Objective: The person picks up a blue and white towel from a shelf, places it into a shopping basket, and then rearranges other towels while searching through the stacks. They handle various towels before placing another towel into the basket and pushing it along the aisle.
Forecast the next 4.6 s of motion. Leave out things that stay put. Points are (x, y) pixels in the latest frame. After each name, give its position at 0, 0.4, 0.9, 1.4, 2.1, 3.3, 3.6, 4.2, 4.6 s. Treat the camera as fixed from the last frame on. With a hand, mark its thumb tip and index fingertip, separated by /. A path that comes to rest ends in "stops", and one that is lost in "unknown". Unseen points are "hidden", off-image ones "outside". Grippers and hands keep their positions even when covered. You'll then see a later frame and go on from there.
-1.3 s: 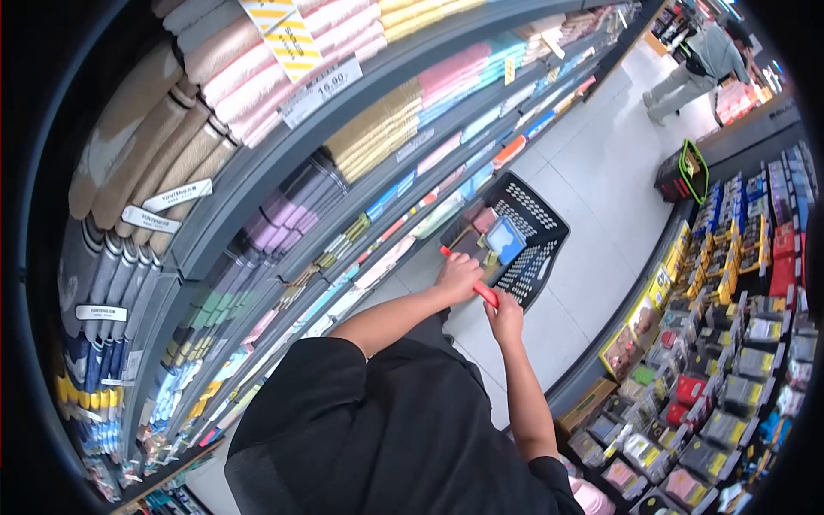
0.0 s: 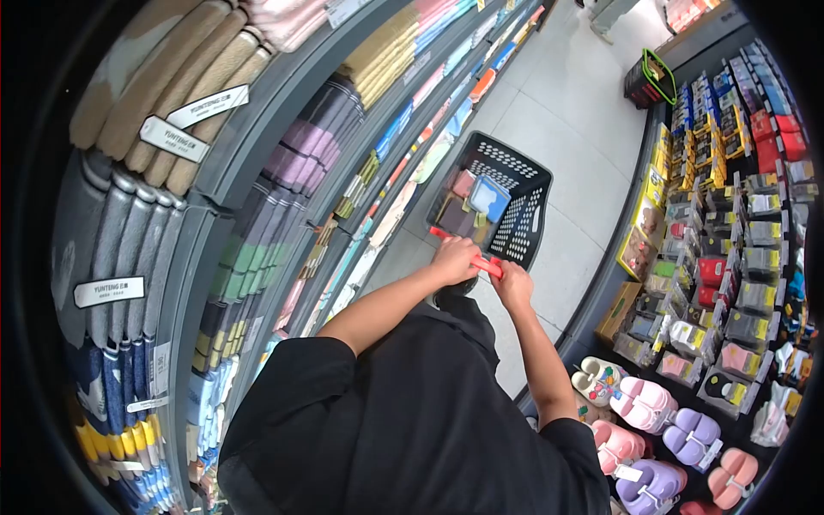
black shopping basket with red handle: (492, 203) (484, 227) (474, 254) (471, 253) (453, 260) (437, 328) (425, 354) (389, 398) (373, 427)
left hand: (476, 270)/(474, 258) (458, 292)/(457, 279) (429, 322)/(430, 307) (435, 322)/(429, 311) (435, 315)/(428, 310) (427, 384)/(423, 377) (416, 408)/(413, 399) (382, 442)/(383, 434) (360, 457)/(362, 451)
right hand: (492, 271)/(500, 269) (469, 298)/(478, 294) (442, 333)/(448, 323) (438, 338)/(441, 323) (436, 334)/(442, 321) (432, 390)/(435, 380) (421, 413)/(423, 404) (387, 441)/(390, 434) (365, 460)/(370, 454)

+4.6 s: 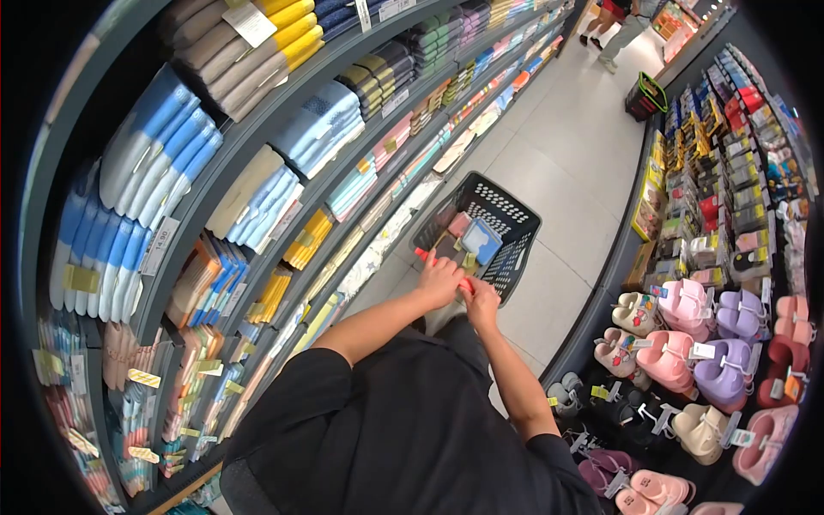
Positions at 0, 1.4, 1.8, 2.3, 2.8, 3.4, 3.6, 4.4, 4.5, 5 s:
black shopping basket with red handle: (476, 238) (440, 304) (421, 307) (405, 311) (398, 313) (398, 313) (400, 315) (402, 315) (406, 314) (415, 301)
blue and white folded towel: (482, 241) (482, 241) (482, 241) (482, 241) (482, 241) (482, 241) (482, 241) (482, 241) (482, 241) (435, 278)
left hand: (455, 286)/(460, 274) (409, 356)/(408, 351) (395, 358)/(396, 350) (371, 361)/(374, 350) (401, 302)/(399, 304) (395, 342)/(392, 335) (376, 362)/(368, 351) (392, 344)/(386, 342) (400, 333)/(392, 333) (425, 299)/(416, 288)
right hand: (462, 289)/(469, 277) (419, 368)/(418, 351) (405, 371)/(406, 355) (378, 374)/(380, 355) (303, 372)/(307, 366) (379, 361)/(386, 347) (376, 379)/(385, 362) (388, 380)/(390, 373) (387, 379)/(389, 372) (433, 324)/(434, 318)

